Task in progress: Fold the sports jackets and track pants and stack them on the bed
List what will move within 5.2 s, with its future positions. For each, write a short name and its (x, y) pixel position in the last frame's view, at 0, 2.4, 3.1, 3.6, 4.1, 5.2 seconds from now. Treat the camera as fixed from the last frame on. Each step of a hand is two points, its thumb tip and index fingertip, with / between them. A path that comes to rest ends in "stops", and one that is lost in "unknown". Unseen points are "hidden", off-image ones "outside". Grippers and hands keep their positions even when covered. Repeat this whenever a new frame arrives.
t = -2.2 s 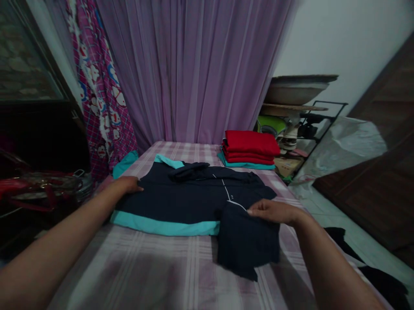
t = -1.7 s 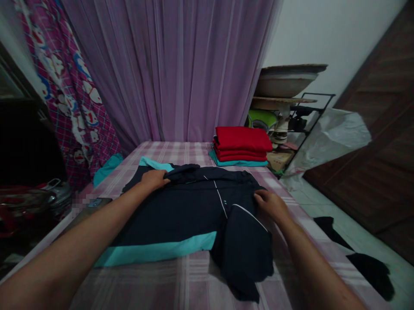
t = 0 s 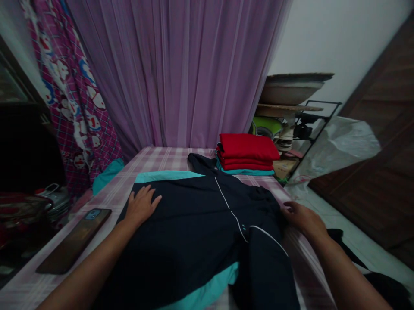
navy sports jacket with turquoise side panels: (197, 224) (193, 218) (184, 218) (189, 218) (187, 215) (183, 208)
red, navy and white sports jacket: hidden (163, 144) (168, 155) (164, 154) (175, 152) (175, 152)
left hand: (158, 197)/(155, 192) (123, 196)/(124, 191) (129, 195)/(130, 190) (137, 196)/(137, 190) (143, 200)/(145, 196) (145, 201)/(145, 199)
right hand: (280, 208)/(282, 206) (192, 131)/(195, 133) (170, 169)/(171, 167) (187, 149)/(184, 147) (195, 162)/(201, 154) (243, 131)/(242, 126)

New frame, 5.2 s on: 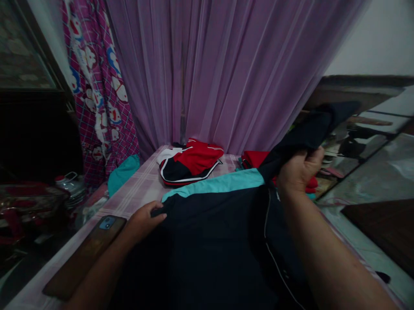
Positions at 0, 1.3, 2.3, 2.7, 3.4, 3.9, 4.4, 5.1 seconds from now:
navy sports jacket with turquoise side panels: (217, 241) (203, 215) (213, 233) (212, 223) (204, 223) (212, 234) (208, 238) (212, 237)
left hand: (165, 215)/(164, 210) (179, 250)/(177, 230) outside (253, 243)/(247, 242) (212, 308)/(215, 277) (206, 309)/(219, 288) (208, 308)/(223, 291) outside/(225, 299)
right hand: (304, 147)/(302, 140) (322, 267)/(316, 265) (334, 284)/(335, 295) (353, 287)/(351, 288) outside outside/(401, 279) outside (301, 275)/(306, 276)

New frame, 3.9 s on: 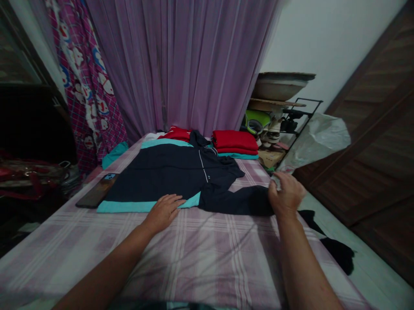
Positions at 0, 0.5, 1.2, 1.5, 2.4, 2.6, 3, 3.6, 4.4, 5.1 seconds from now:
navy sports jacket with turquoise side panels: (178, 171) (175, 171) (178, 172) (177, 173) (177, 173) (177, 173) (181, 171) (185, 174) stops
left hand: (176, 210)/(184, 202) (177, 210)/(187, 203) (178, 211)/(188, 207) (178, 212)/(188, 208) (146, 188)/(141, 181) (146, 189)/(142, 181) (144, 191)/(140, 182) (144, 190)/(142, 183) (163, 181)/(161, 173) (187, 171)/(184, 167)
right hand: (267, 182)/(267, 175) (229, 210)/(240, 220) (229, 188)/(234, 191) (198, 172)/(199, 163) (214, 182)/(220, 176) (215, 184)/(221, 178) (227, 173)/(230, 171) (237, 172)/(240, 171) (200, 183)/(201, 175) (208, 182)/(212, 175)

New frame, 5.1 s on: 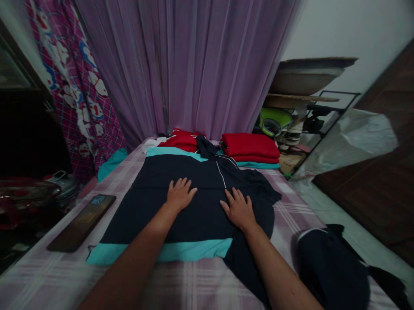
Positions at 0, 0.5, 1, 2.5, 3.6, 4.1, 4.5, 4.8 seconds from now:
left hand: (194, 188)/(191, 181) (190, 175)/(187, 172) (202, 165)/(197, 164) (185, 209)/(184, 195) (178, 207)/(179, 202) (178, 212)/(178, 204) (173, 239)/(171, 216) (167, 237)/(165, 215)
right hand: (221, 202)/(225, 191) (220, 201)/(224, 190) (219, 200)/(223, 190) (229, 193)/(232, 182) (221, 260)/(218, 256) (226, 268)/(223, 266) (197, 223)/(196, 204) (197, 232)/(200, 213)

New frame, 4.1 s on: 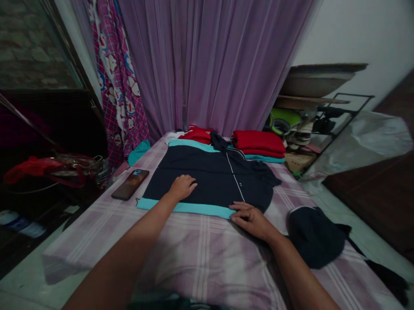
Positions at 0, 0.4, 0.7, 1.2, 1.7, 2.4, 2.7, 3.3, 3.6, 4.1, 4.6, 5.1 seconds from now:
left hand: (196, 185)/(195, 181) (192, 201)/(190, 188) (187, 200)/(185, 187) (182, 185)/(177, 178) (193, 190)/(189, 179) (193, 190)/(189, 179) (193, 190)/(189, 179) (191, 188)/(189, 179) (206, 205)/(205, 194) (172, 194)/(170, 184) (167, 192)/(167, 183) (216, 220)/(220, 217)
right hand: (231, 220)/(229, 221) (211, 191)/(210, 180) (209, 200)/(212, 188) (209, 199)/(212, 188) (231, 184)/(235, 177) (233, 193)/(236, 184) (226, 189)/(229, 179) (215, 204)/(218, 190) (213, 207)/(217, 191) (211, 220)/(216, 192) (230, 196)/(228, 185) (229, 226)/(226, 217)

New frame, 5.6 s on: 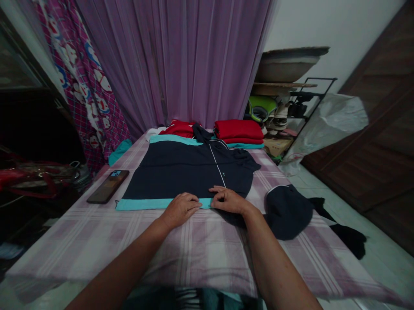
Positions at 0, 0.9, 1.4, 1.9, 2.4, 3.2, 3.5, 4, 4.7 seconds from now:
left hand: (198, 208)/(202, 206) (198, 214)/(205, 209) (197, 210)/(202, 210) (195, 189)/(197, 184) (177, 190)/(175, 180) (152, 189)/(147, 180) unknown
right hand: (212, 206)/(211, 208) (212, 206)/(210, 206) (201, 177)/(201, 166) unknown

